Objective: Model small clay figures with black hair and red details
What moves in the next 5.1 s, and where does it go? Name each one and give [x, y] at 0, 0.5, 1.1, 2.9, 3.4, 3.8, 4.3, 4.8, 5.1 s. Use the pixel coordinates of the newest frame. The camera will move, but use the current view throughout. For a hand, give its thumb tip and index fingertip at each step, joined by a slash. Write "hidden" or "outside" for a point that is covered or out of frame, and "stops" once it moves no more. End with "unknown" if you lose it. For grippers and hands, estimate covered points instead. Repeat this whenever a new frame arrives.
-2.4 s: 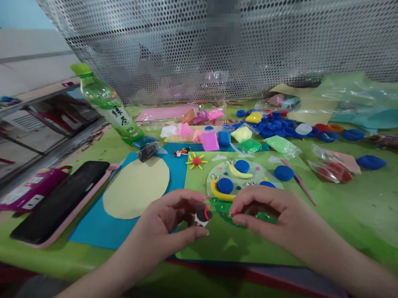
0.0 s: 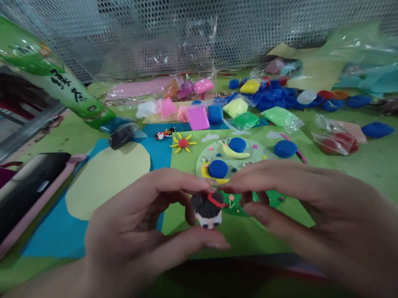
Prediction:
clay doll head with black hair: [208, 210] [210, 205] [212, 196] hidden hidden [233, 224] hidden [200, 199] [192, 206]
left hand: [221, 234]/[212, 185] [216, 219]/[212, 182] [215, 207]/[206, 174] unknown
right hand: [240, 199]/[224, 196] [239, 203]/[224, 187] [245, 208]/[217, 194] [236, 212]/[226, 215] [233, 216]/[233, 229] [233, 216]/[231, 223] [234, 224]/[231, 227] [243, 185]/[236, 177] [244, 179]/[240, 177]

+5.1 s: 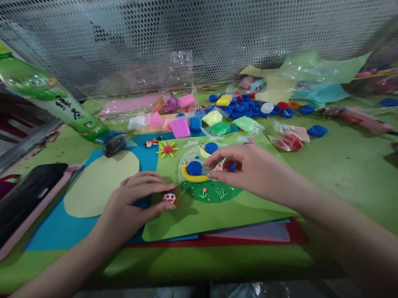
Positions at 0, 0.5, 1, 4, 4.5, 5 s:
left hand: [175, 204]/[174, 190] [162, 205]/[161, 179] [186, 171]/[191, 153] [166, 143]/[169, 147] [168, 151]/[173, 142] [191, 141]/[193, 147]
right hand: [207, 173]/[207, 172] [239, 133]/[237, 137] [273, 139]/[276, 136] unknown

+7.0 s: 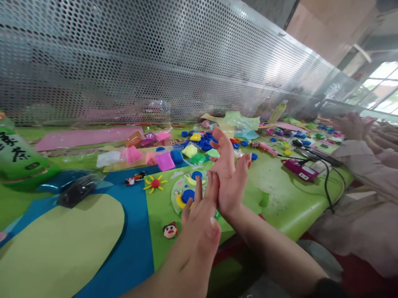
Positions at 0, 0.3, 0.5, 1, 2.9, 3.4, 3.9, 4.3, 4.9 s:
right hand: [248, 142]/[213, 123] [249, 141]/[216, 123] [241, 136]/[213, 123] [226, 142]/[206, 129] unknown

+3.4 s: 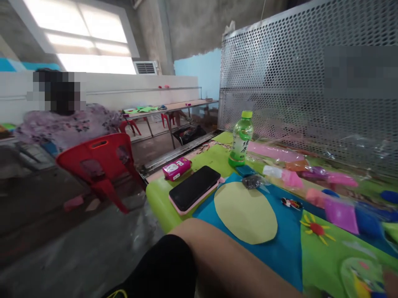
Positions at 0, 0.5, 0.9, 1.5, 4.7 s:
clay doll head with black hair: [329, 294] [329, 294] [329, 294] [329, 294] outside
thin red clay strip: hidden hidden hidden [371, 251] outside

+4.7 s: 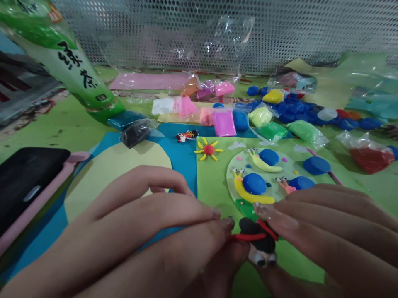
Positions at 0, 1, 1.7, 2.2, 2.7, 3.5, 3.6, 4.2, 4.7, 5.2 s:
clay doll head with black hair: [260, 244] [254, 257] [249, 263] [251, 277] [263, 252] hidden hidden hidden hidden hidden
thin red clay strip: [246, 237] [216, 256] [220, 270] [229, 261] [238, 252] hidden hidden hidden hidden hidden
left hand: [197, 240]/[210, 222] [237, 258]/[222, 195] [245, 269]/[223, 194] unknown

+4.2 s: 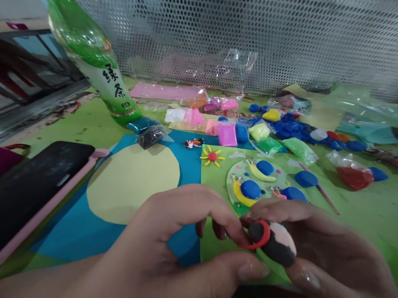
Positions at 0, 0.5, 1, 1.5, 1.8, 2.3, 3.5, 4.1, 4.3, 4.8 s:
clay doll head with black hair: [274, 241] [268, 228] [261, 226] [261, 234] [262, 234] [260, 229] [256, 247] [264, 258] [265, 263] [268, 263]
thin red clay strip: [261, 240] [258, 231] [252, 230] [252, 233] [254, 233] [256, 231] [253, 250] [261, 258] [260, 263] [262, 263]
left hand: [256, 256]/[240, 232] [246, 243]/[243, 246] [242, 234]/[245, 230] [253, 250]/[244, 241] [273, 272]/[248, 235] [235, 233]/[248, 249] [269, 285]/[233, 243] [264, 284]/[243, 225] [267, 297]/[259, 236] [262, 285]/[264, 237]

